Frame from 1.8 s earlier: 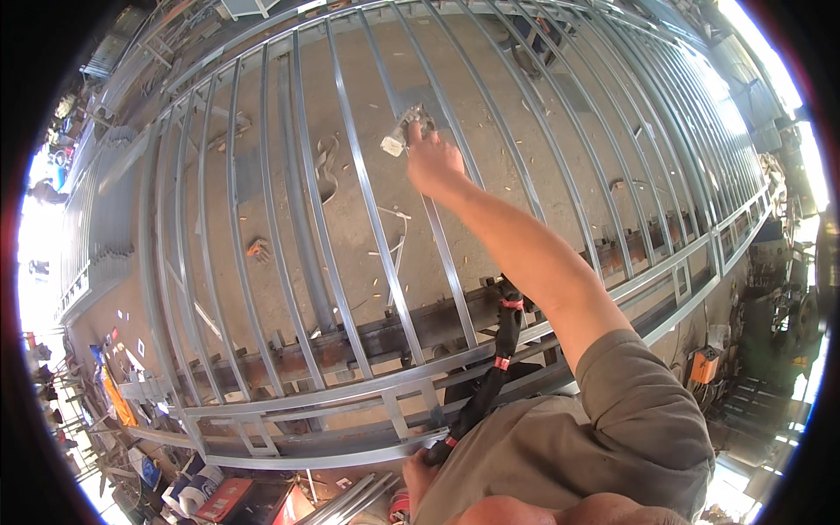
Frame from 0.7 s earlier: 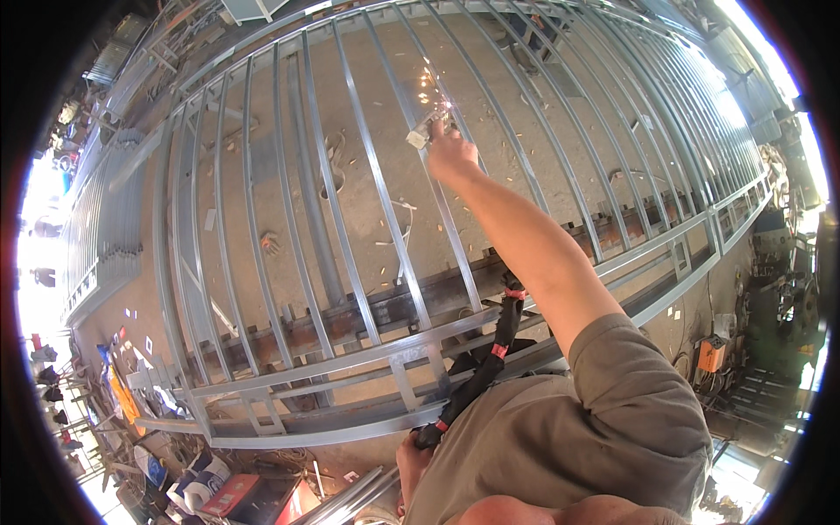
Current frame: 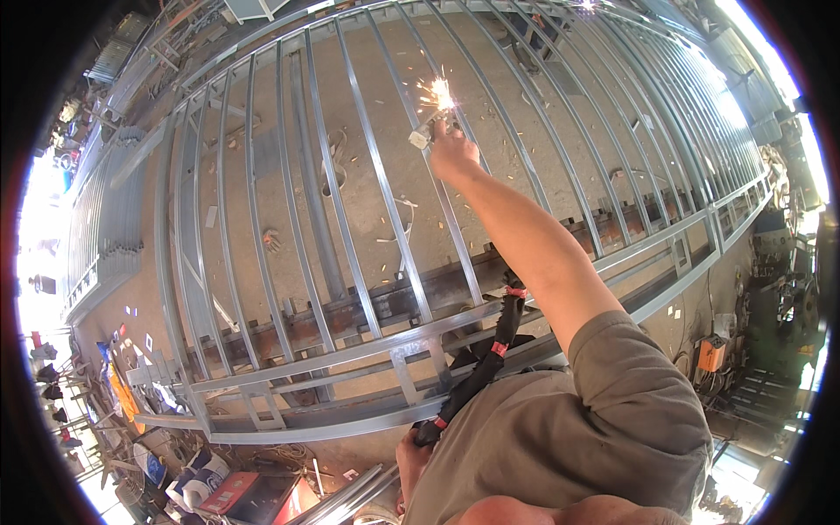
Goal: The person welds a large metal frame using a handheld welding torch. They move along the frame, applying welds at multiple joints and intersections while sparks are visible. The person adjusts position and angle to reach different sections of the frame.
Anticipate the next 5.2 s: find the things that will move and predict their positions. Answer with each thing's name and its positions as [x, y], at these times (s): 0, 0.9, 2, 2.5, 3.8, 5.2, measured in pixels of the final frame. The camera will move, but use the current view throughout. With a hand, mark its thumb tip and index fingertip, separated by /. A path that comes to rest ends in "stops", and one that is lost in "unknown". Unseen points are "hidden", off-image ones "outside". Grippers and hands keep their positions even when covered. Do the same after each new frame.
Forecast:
handheld welding gun: [429, 129] [533, 136] [590, 81] [582, 78] [585, 78] [602, 106]
black torch cable with red tape: [495, 357] [519, 353] [571, 256] [575, 241] [576, 252] [599, 278]
left hand: [435, 439]/[425, 434] [438, 436]/[424, 436] [569, 380]/[554, 379] [602, 344]/[579, 361] [590, 358]/[573, 370] [567, 384]/[551, 377]
right hand: [441, 151]/[443, 126] [524, 151]/[532, 136] [594, 82]/[583, 88] [584, 78]/[572, 84] [587, 78]/[576, 87] [605, 109]/[595, 120]

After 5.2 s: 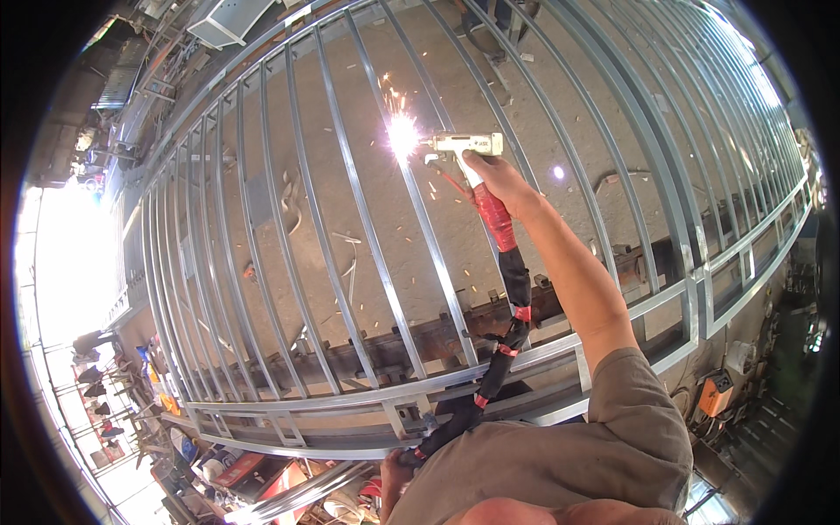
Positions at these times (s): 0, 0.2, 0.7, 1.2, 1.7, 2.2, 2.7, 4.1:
handheld welding gun: [466, 146] [467, 147] [482, 137] [402, 112] [401, 116] [400, 118] [402, 121] [420, 165]
black torch cable with red tape: [507, 352] [508, 353] [508, 352] [481, 348] [485, 352] [484, 354] [485, 356] [476, 392]
left hand: [415, 464]/[406, 452] [413, 463]/[407, 454] [413, 462]/[406, 456] [421, 445]/[410, 441] [427, 439]/[415, 431] [425, 439]/[415, 430] [425, 440]/[416, 433] [396, 453]/[393, 442]
right hand: [464, 154]/[460, 169] [465, 155]/[461, 172] [479, 146]/[476, 154] [417, 133]/[421, 104] [420, 137]/[420, 107] [420, 138]/[419, 107] [422, 141]/[419, 110] [440, 189]/[440, 153]

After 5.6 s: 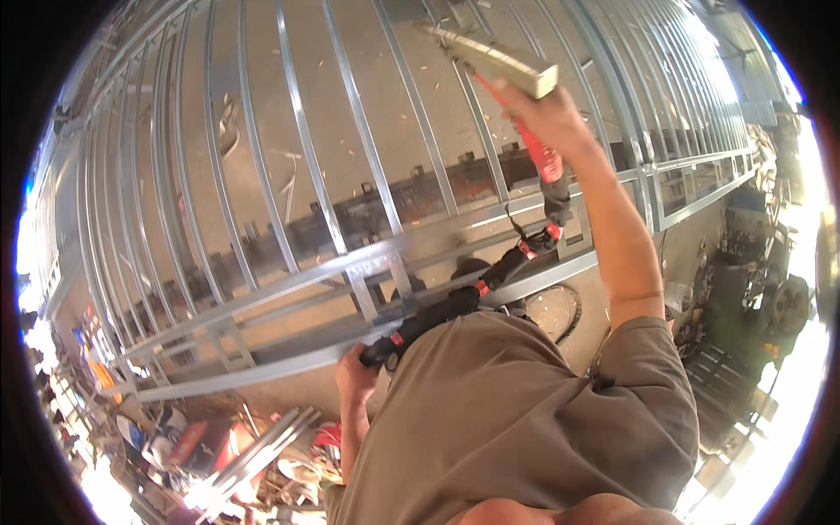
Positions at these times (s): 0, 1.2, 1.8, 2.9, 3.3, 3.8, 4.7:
handheld welding gun: [505, 66] [516, 208] [406, 295] [419, 243] [420, 242] [418, 247] [440, 274]
black torch cable with red tape: [491, 281] [595, 251] [571, 280] [581, 286] [580, 285] [580, 287] [580, 292]
left hand: [380, 359]/[369, 353] [534, 307]/[530, 300] [506, 337]/[503, 331] [505, 342]/[503, 337] stops
right hand: [493, 83]/[495, 82] [546, 223]/[510, 192] [451, 295]/[403, 282] [432, 266]/[411, 234] [430, 267]/[410, 231] [430, 271]/[409, 235] [457, 293]/[429, 256]

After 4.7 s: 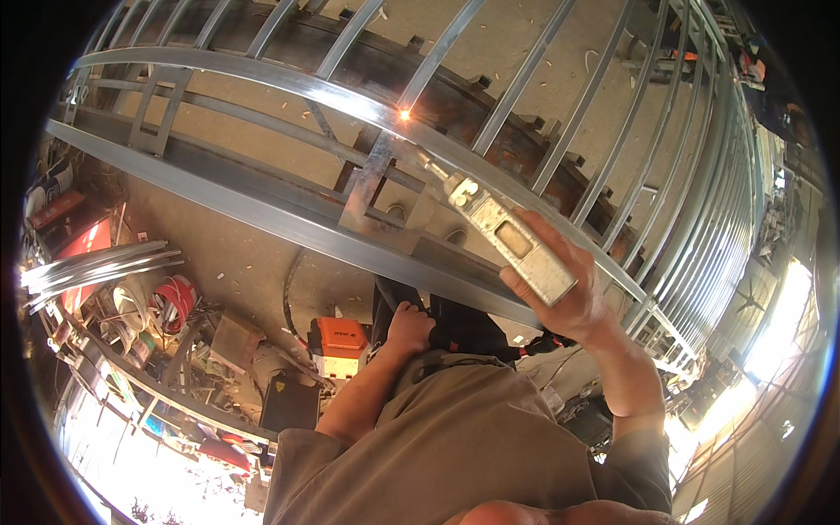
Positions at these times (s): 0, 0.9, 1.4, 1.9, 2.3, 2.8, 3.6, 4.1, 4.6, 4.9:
handheld welding gun: [509, 239] [496, 221] [494, 216] [499, 220] [495, 217] [495, 216] [444, 236] [438, 237] [445, 239] [451, 241]
right hand: [504, 275]/[518, 210] [492, 252]/[512, 191] [490, 248]/[508, 189] [491, 250]/[509, 188] [491, 248]/[508, 187] [490, 248]/[507, 187] [461, 265]/[460, 208] [457, 271]/[453, 210] [460, 265]/[458, 210] [468, 269]/[465, 217]

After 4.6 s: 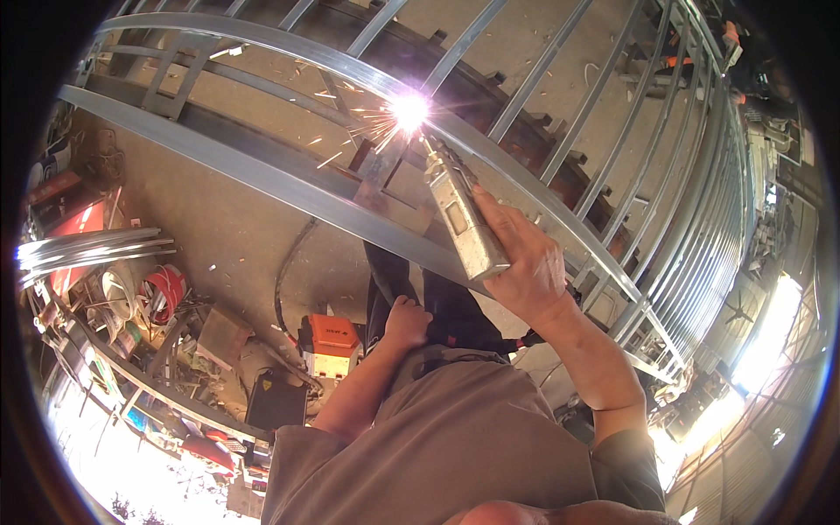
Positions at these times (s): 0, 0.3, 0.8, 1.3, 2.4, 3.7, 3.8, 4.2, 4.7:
handheld welding gun: [463, 214] [468, 217] [502, 248] [497, 249] [513, 232] [483, 200] [484, 201] [527, 211] [525, 228]
black torch cable with red tape: [524, 341] [523, 341] [522, 351] [522, 350] [531, 350] [534, 338] [534, 338] [542, 342] [543, 347]
right hand: [476, 242]/[479, 185] [482, 248]/[485, 192] [510, 281]/[521, 230] [504, 282]/[516, 229] [520, 275]/[510, 231] [489, 221]/[469, 195] [489, 224]/[471, 200] [538, 238]/[520, 218] [535, 249]/[519, 236]

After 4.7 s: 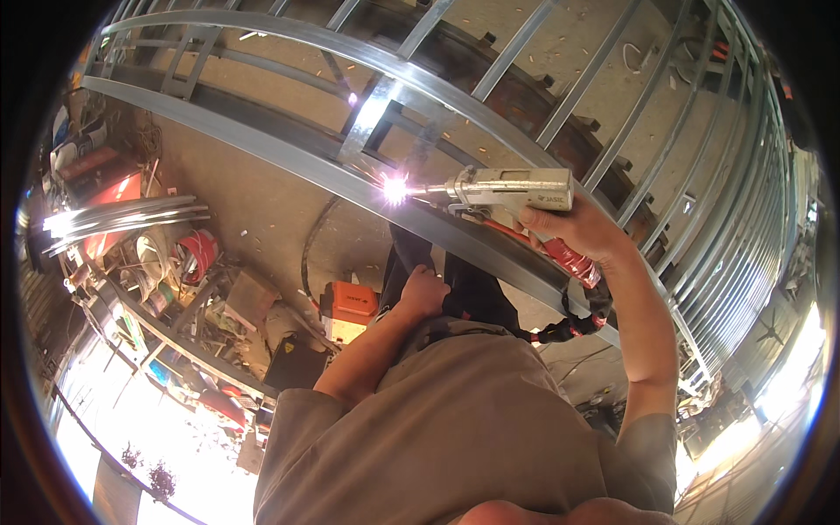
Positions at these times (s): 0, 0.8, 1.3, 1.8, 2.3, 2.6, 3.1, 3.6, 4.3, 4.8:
handheld welding gun: [513, 192] [517, 197] [560, 196] [627, 121] [658, 171] [661, 199] [662, 199] [664, 199] [668, 205] [692, 230]
black torch cable with red tape: [553, 333] [556, 334] [567, 335] [606, 311] [632, 322] [636, 332] [636, 334] [638, 334] [637, 336] [619, 352]
left hand: [441, 302]/[439, 298] [439, 306]/[442, 299] [448, 306]/[453, 296] [497, 318]/[484, 293] [537, 317]/[532, 282] [545, 321]/[539, 286] [548, 326]/[547, 292] [550, 325]/[551, 293] [545, 325]/[549, 296] [515, 334]/[519, 317]
right hand: [520, 213]/[510, 201] [521, 220]/[509, 188] [571, 226]/[557, 200] [638, 135]/[619, 137] [669, 185]/[648, 183] [672, 213]/[651, 201] [671, 220]/[653, 205] [672, 219]/[655, 208] [677, 225]/[659, 207] [698, 246]/[685, 242]

